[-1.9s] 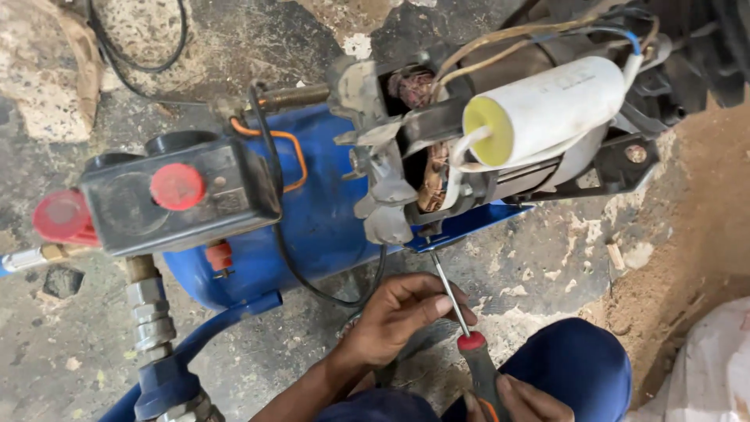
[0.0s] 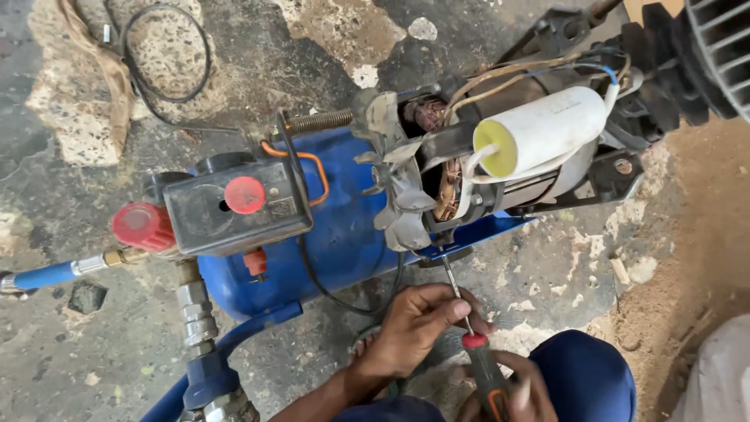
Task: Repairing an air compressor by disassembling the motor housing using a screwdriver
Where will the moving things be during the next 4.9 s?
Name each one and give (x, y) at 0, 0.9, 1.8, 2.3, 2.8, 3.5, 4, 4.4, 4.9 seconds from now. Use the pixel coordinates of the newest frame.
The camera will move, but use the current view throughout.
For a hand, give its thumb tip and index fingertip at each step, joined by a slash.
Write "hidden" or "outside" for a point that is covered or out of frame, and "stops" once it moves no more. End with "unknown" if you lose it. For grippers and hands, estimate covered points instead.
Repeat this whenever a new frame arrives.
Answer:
left hand: (467, 308)/(478, 311) (467, 299)/(481, 295) (468, 297)/(479, 291) (459, 290)/(474, 291) (456, 286)/(474, 284) (472, 300)/(482, 300) (471, 301)/(485, 297) (464, 299)/(480, 300) (465, 299)/(478, 300)
right hand: (495, 391)/(497, 375) (542, 372)/(492, 365) (508, 382)/(504, 358) (498, 377)/(463, 360) (498, 396)/(496, 364) (473, 383)/(511, 378) (485, 388)/(510, 378) (506, 398)/(468, 381) (508, 384)/(448, 386)

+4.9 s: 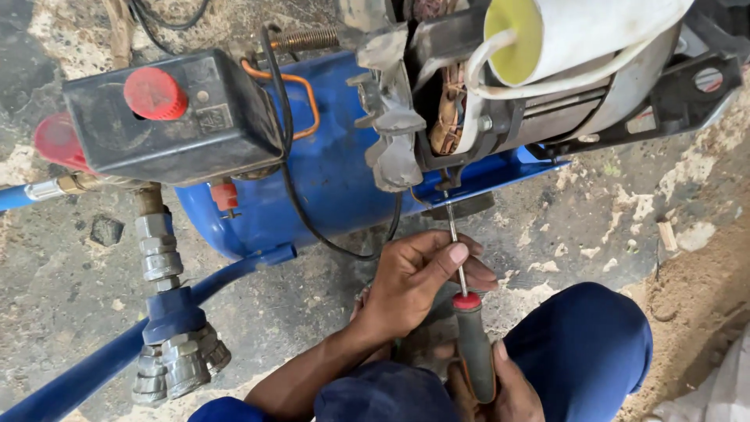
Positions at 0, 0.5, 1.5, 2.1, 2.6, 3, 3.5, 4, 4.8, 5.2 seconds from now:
screwdriver with grey and red handle: (468, 305) (471, 305) (473, 305) (468, 304) (471, 299) (460, 305) (453, 306) (452, 298) (482, 282) (438, 273)
small silver screw: (446, 195) (444, 191) (457, 192) (463, 190) (457, 189) (455, 190) (452, 189) (454, 204) (457, 232) (481, 271)
left hand: (463, 253)/(480, 255) (464, 251)/(478, 255) (471, 259)/(479, 263) (472, 264)/(480, 263) (463, 253)/(482, 250) (460, 257)/(481, 249) (457, 255)/(483, 242) (463, 251)/(475, 223) (457, 245)/(468, 219) (487, 288)/(492, 256)
right hand: (510, 346)/(446, 343) (509, 349)/(452, 338) (478, 350)/(519, 334) (477, 350)/(516, 340) (483, 341)/(519, 330) (504, 350)/(465, 325) (500, 349)/(462, 319) (477, 342)/(490, 320) (489, 305)/(491, 303) (496, 299)/(511, 277)

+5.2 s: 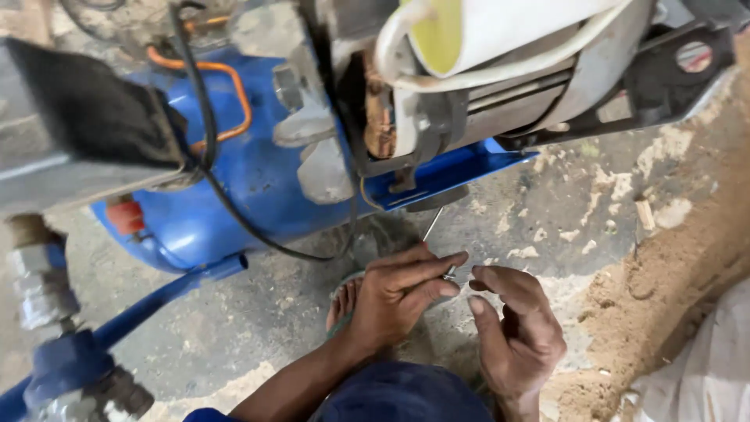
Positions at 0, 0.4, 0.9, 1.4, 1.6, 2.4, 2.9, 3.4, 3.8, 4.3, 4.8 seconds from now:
small silver screw: (450, 273) (446, 282) (404, 230) (399, 227) (398, 225) (397, 232) (399, 234) (398, 231) (413, 224) (409, 220) (406, 220)
left hand: (457, 292)/(462, 257) (416, 309)/(440, 263) (368, 210)/(369, 197) (370, 227)/(374, 205) (376, 230)/(379, 211) (378, 240)/(383, 215) (388, 233)/(390, 220) (378, 231)/(382, 216) (353, 211)/(354, 197) (389, 220)/(388, 207) (390, 227)/(391, 211)
right hand: (467, 302)/(483, 279) (444, 286)/(455, 272) (410, 243)/(416, 231) (403, 240)/(412, 228) (402, 240)/(411, 228) (397, 246)/(407, 244) (393, 245)/(406, 252) (395, 244)/(407, 242) (415, 237)/(428, 226) (411, 235)/(423, 228) (409, 237)/(421, 230)

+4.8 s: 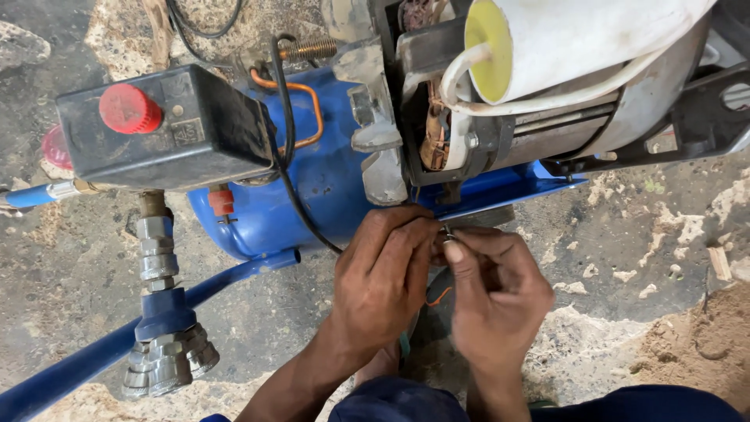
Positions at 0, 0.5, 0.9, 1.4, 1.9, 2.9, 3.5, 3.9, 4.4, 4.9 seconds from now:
small silver screw: (448, 234) (444, 237) (448, 236) (450, 234) (448, 233) (448, 233) (443, 232) (440, 229) (437, 224) (443, 227)
thin yellow-green wire with ring terminal: (417, 197) (414, 202) (410, 200) (407, 200) (410, 195) (402, 205) (404, 199) stops
left hand: (432, 238)/(434, 223) (431, 241)/(434, 225) (422, 236)/(418, 229) (424, 232)/(414, 231) (429, 222)/(418, 210) (422, 228)/(415, 219) (421, 224)/(413, 221) (422, 227)/(415, 219) (421, 228)/(411, 218) (411, 230)/(407, 208)
right hand: (449, 250)/(461, 246) (441, 255)/(455, 250) (450, 250)/(459, 245) (449, 249)/(462, 244) (447, 249)/(459, 239) (449, 250)/(462, 240) (443, 248)/(456, 239) (439, 244)/(451, 237) (436, 239)/(448, 231) (443, 241)/(457, 231)

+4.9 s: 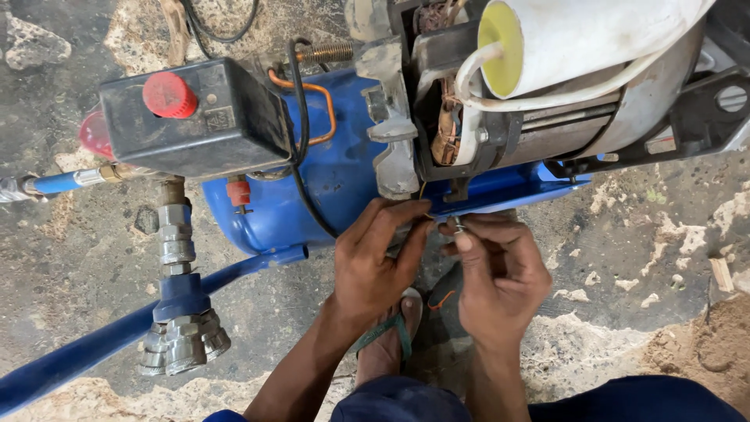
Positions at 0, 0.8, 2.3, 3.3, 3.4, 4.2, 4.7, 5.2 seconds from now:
small silver screw: (458, 225) (472, 225) (462, 233) (462, 229) (463, 228) (504, 236) (478, 243) (475, 237)
thin yellow-green wire with ring terminal: (422, 196) (417, 201) (436, 193) (440, 189) (441, 189) (434, 206) (428, 205) (437, 204)
left hand: (428, 227)/(425, 205) (432, 220)/(432, 209) (451, 228)/(450, 221) (462, 222)/(466, 216) (460, 223)/(466, 215) (450, 232)/(457, 223) (446, 231)/(453, 222) (434, 217)/(429, 216)
right hand: (458, 239)/(472, 229) (478, 236)/(483, 233) (459, 248)/(471, 254) (470, 239)/(472, 241) (473, 237)/(474, 241) (510, 244)/(511, 239) (483, 252)/(489, 245) (479, 247)/(486, 241)

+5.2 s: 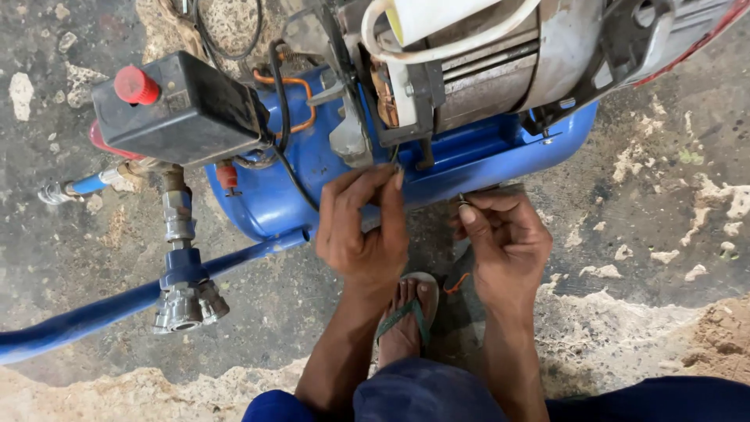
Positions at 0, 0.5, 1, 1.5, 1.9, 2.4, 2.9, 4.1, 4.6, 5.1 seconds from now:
small silver screw: (462, 200) (537, 201) (581, 200) (609, 206) (599, 207) (594, 207) (600, 210) hidden hidden hidden
thin yellow-green wire with ring terminal: (395, 157) (409, 155) (413, 158) (413, 148) (412, 148) (413, 148) (415, 147) hidden hidden hidden
left hand: (394, 170)/(388, 169) (406, 180)/(410, 163) (418, 189)/(412, 183) (423, 163)/(415, 159) (418, 165)/(415, 158) (421, 167)/(415, 161) (420, 168)/(416, 167) (399, 156)/(398, 157) (400, 157)/(398, 166) (399, 151)/(403, 158)
right hand: (466, 210)/(473, 203) (539, 213)/(551, 207) (585, 212)/(596, 206) (615, 215)/(627, 213) (605, 216)/(617, 214) (598, 217)/(612, 213) (602, 219)/(616, 217) (471, 207)/(462, 212) (492, 172)/(435, 127) (490, 173)/(431, 119)

